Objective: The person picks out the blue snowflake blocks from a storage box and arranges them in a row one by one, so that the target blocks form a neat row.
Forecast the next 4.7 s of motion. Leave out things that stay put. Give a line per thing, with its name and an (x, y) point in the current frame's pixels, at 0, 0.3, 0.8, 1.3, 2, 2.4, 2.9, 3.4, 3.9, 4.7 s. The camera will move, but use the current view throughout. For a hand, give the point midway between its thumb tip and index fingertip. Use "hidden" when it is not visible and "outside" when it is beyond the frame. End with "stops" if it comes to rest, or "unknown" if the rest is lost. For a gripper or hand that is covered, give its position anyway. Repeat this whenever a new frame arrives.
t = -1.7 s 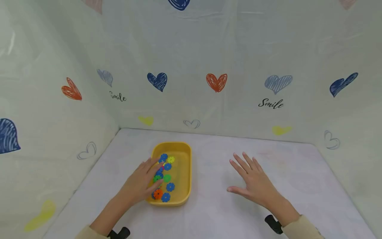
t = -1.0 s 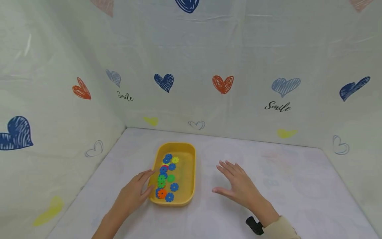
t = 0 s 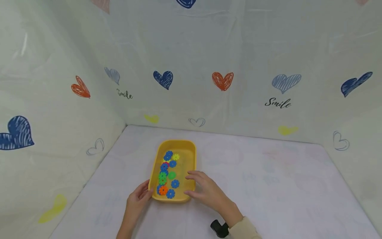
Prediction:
blue snowflake block: (171, 194) (171, 194) (171, 194) (172, 197) (172, 197) (172, 197) (172, 184) (183, 174) (198, 169) (209, 172)
right hand: (183, 188) (176, 188) (168, 196) (167, 200) (172, 202) (170, 198) (169, 186) (182, 175) (198, 170) (210, 173)

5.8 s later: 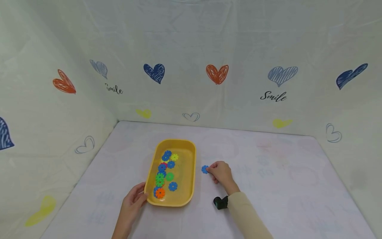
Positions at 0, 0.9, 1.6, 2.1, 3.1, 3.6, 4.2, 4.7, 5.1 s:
right hand: (206, 172) (208, 170) (198, 162) (179, 173) (166, 188) (169, 189) (170, 190) (170, 189) (167, 187)

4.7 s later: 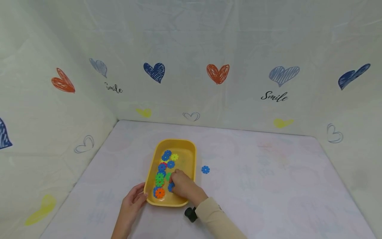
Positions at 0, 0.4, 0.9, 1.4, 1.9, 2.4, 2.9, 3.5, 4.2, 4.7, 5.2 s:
blue snowflake block: (171, 187) (169, 188) (166, 185) (174, 178) (188, 173) (203, 170) (213, 170) stops
right hand: (170, 189) (166, 188) (164, 185) (173, 178) (189, 172) (205, 170) (216, 171) stops

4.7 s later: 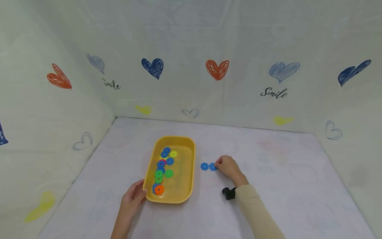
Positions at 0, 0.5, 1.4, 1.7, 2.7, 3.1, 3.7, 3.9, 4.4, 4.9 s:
right hand: (215, 167) (215, 167) (215, 167) (215, 167) (188, 157) (170, 163) (153, 181) (152, 184) (153, 188) (156, 188)

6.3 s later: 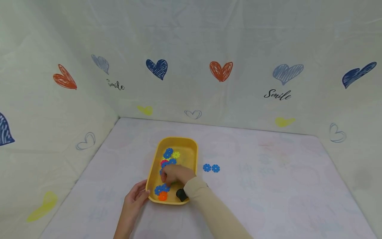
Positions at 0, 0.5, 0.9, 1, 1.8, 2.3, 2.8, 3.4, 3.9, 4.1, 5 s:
blue snowflake block: (165, 189) (165, 187) (170, 179) (171, 177) (180, 160) (204, 158) (221, 165) (225, 170) stops
blue snowflake block: (158, 191) (158, 191) (160, 186) (160, 184) (161, 178) stops
right hand: (163, 187) (163, 189) (158, 187) (159, 185) (181, 160) (206, 160) (223, 167) (230, 172) stops

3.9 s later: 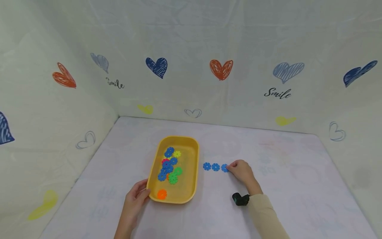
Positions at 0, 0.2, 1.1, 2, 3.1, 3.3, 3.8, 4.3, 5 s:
right hand: (228, 170) (228, 170) (228, 170) (228, 167) (198, 166) (185, 171) (162, 183) (159, 178) (159, 178)

